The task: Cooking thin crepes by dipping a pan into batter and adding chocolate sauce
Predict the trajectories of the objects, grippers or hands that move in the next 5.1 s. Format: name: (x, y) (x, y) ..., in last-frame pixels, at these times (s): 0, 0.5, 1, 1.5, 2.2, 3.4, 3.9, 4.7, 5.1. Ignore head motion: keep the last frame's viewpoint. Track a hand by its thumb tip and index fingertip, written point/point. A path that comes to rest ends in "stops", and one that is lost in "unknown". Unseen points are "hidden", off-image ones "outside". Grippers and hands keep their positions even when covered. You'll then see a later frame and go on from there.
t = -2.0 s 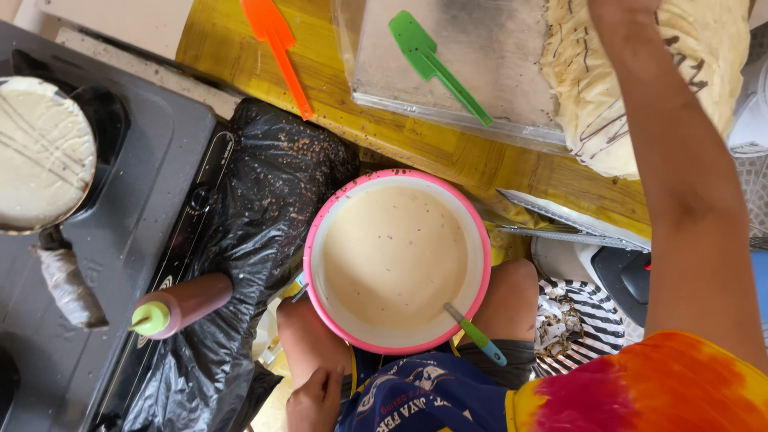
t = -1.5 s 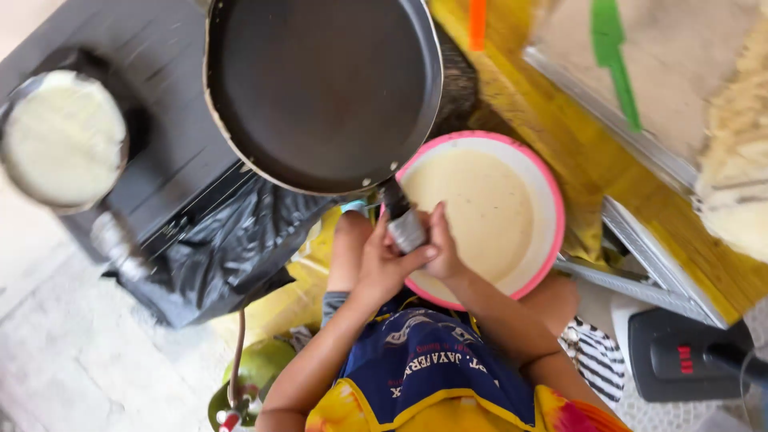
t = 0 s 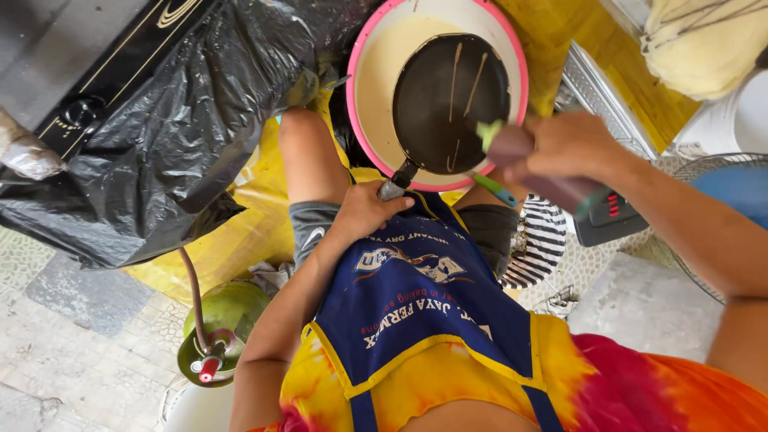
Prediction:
black frying pan with wrapped handle: (451, 104) (434, 87) (24, 30) (325, 52) (421, 80) (394, 50) (439, 52) (482, 91) (509, 92)
chocolate sauce squeeze bottle with green cap: (542, 166) (512, 102) outside outside stops
metal ladle with green handle: (492, 188) (492, 188) (492, 188) (508, 167) (538, 128) (501, 51) (486, 95) (555, 93) (560, 83)
left hand: (414, 201)/(397, 202) (401, 193)/(380, 201) (234, 206)/(223, 214) (323, 223)/(312, 238) (357, 158)/(333, 152) (373, 156)/(376, 168) (406, 140)/(401, 158) (418, 189)/(408, 191) (437, 200)/(428, 203)
right hand: (507, 181)/(529, 142) (476, 116)/(504, 79) (308, 7)/outside (408, 138)/(416, 115) (585, 164)/(577, 152) (551, 123)/(553, 84) (539, 167)/(543, 135) (586, 179)/(602, 146) (603, 162)/(612, 127)

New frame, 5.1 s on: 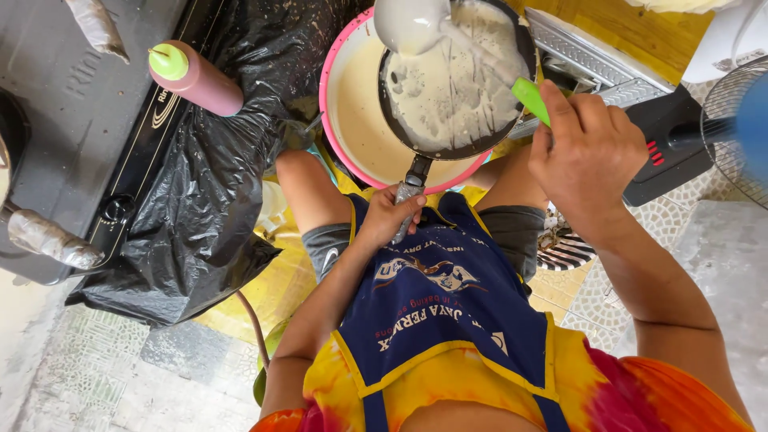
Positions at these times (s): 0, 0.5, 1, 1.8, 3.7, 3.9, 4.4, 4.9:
black frying pan with wrapped handle: (456, 78) (449, 75) (385, 70) (273, 28) outside stops
black frying pan with wrapped handle: (48, 236) (48, 236) (48, 236) (48, 236) hidden hidden hidden (93, 178)
metal ladle with green handle: (480, 58) (461, 77) (488, 129) hidden (480, 176) stops
left hand: (424, 199)/(418, 204) (406, 192)/(396, 199) (358, 185)/(342, 200) (310, 220)/(304, 219) unknown
right hand: (555, 118)/(545, 82) (546, 135)/(543, 101) (521, 159)/(523, 143) (424, 188)/(426, 163) unknown

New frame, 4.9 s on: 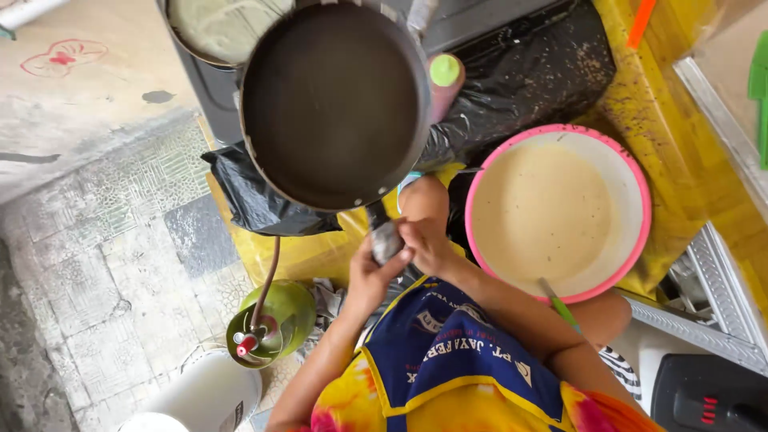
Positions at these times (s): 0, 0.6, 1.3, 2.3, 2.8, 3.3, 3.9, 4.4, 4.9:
black frying pan with wrapped handle: (334, 106) (401, 160) (580, 228) (486, 137) (548, 195) (557, 190) (551, 166) (602, 191) (601, 247)
chocolate sauce squeeze bottle with green cap: (443, 86) (541, 127) (662, 300) (540, 137) (493, 74) stops
metal ladle with green handle: (558, 305) (558, 305) (558, 305) (558, 305) (620, 279) (625, 281) (644, 222) (622, 258) (652, 275)
left hand: (410, 254)/(396, 232) (391, 261)/(379, 278) (505, 287)/(487, 290) (433, 250)/(423, 252) (479, 246)/(458, 244) (497, 224)/(471, 233) (490, 213)/(487, 232) (541, 243)/(532, 257) (532, 279)/(516, 277)
right hand: (404, 212)/(404, 201) (516, 123)/(567, 94) (616, 288)/(661, 272) (536, 230)/(553, 217) (650, 315)/(649, 313) (676, 355)/(682, 328) (676, 311)/(704, 282) (658, 343)/(677, 319) (663, 351)/(684, 338)

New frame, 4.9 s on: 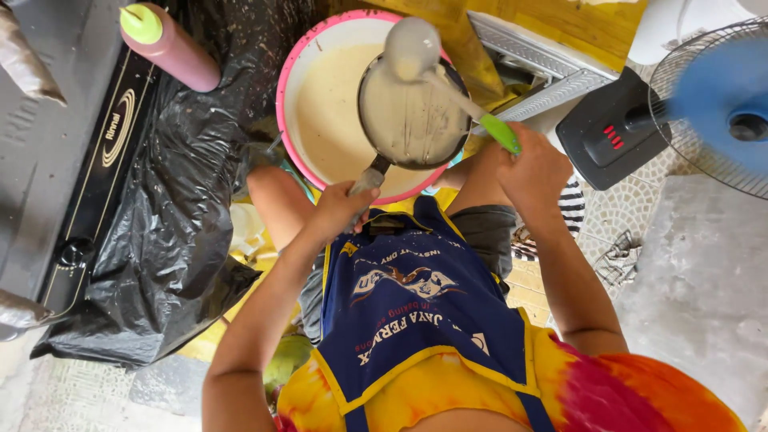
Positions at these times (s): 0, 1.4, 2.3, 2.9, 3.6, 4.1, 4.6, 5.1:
black frying pan with wrapped handle: (26, 62) hidden outside outside hidden hidden hidden (16, 100)
black frying pan with wrapped handle: (414, 110) (402, 113) outside outside outside stops
metal ladle with green handle: (458, 98) (440, 173) (451, 172) (458, 171) stops
left hand: (378, 190)/(373, 197) (328, 197)/(320, 183) (254, 150)/(260, 161) (20, 1)/(57, 20) (209, 195)/(258, 212) (242, 191)/(276, 204) (328, 151)/(331, 163) (264, 203)/(241, 190)
right hand: (506, 151)/(510, 127) (459, 186)/(454, 169) outside outside unknown

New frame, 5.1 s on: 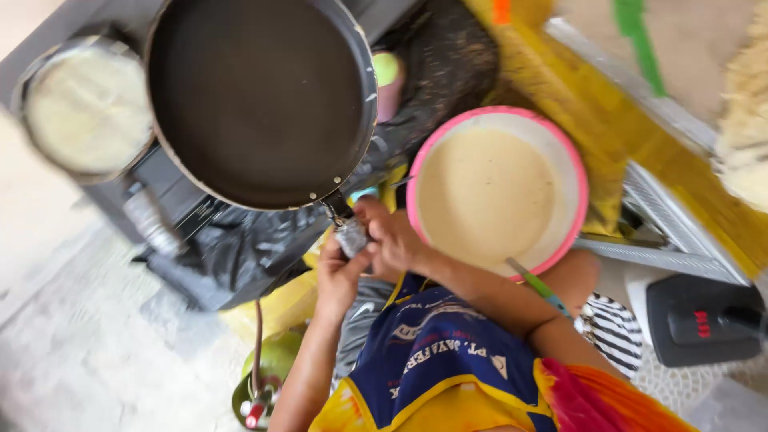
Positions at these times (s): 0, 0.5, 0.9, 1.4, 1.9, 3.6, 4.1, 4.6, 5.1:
black frying pan with wrapped handle: (260, 98) (293, 164) (488, 215) (508, 213) (390, 178) (547, 103) (680, 322) (671, 320) (526, 119)
chocolate sauce squeeze bottle with green cap: (386, 84) (429, 91) (547, 243) (589, 296) (483, 177) (370, 85) stops
green plastic spatula: (637, 38) (637, 38) (637, 38) (637, 38) (637, 38) hidden (684, 385) outside (635, 101)
left hand: (377, 248)/(364, 228) (325, 280)/(323, 297) (437, 291)/(422, 305) (451, 289)/(438, 300) (374, 285)/(364, 301) (485, 210)/(478, 223) (602, 336)/(576, 337) (579, 332)/(560, 338) (473, 250)/(458, 272)
right hand: (375, 214)/(367, 194) (418, 77)/(449, 56) (514, 259)/(537, 205) (556, 288)/(571, 252) (460, 193)/(476, 136) (669, 183)/(694, 163) (642, 403)/(653, 399) (684, 423)/(688, 417) (657, 137)/(672, 107)

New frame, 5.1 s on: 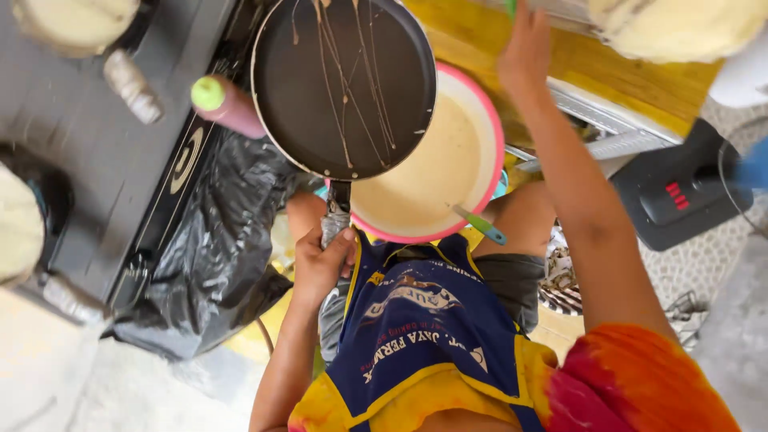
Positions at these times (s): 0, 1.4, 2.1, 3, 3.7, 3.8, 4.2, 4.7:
black frying pan with wrapped handle: (343, 84) (360, 136) (346, 127) (417, 161) (433, 155) (435, 154) (421, 158) (398, 168)
metal ladle with green handle: (478, 223) (428, 164) (383, 139) (461, 149) (460, 138) (454, 140) (479, 134) (460, 206)
left hand: (352, 228)/(347, 255) (335, 208)/(332, 226) (353, 225)/(364, 235) (377, 237)/(369, 248) (388, 251)/(387, 260) (390, 251)/(389, 261) (377, 245)/(377, 257) (331, 248)/(311, 252)
right hand: (525, 39)/(525, 2) (497, 192)/(489, 164) (469, 174)/(447, 154) (509, 199)/(515, 174) (520, 197)/(518, 174) (515, 195)/(511, 171) (530, 191)/(538, 167) (487, 228)/(488, 225)

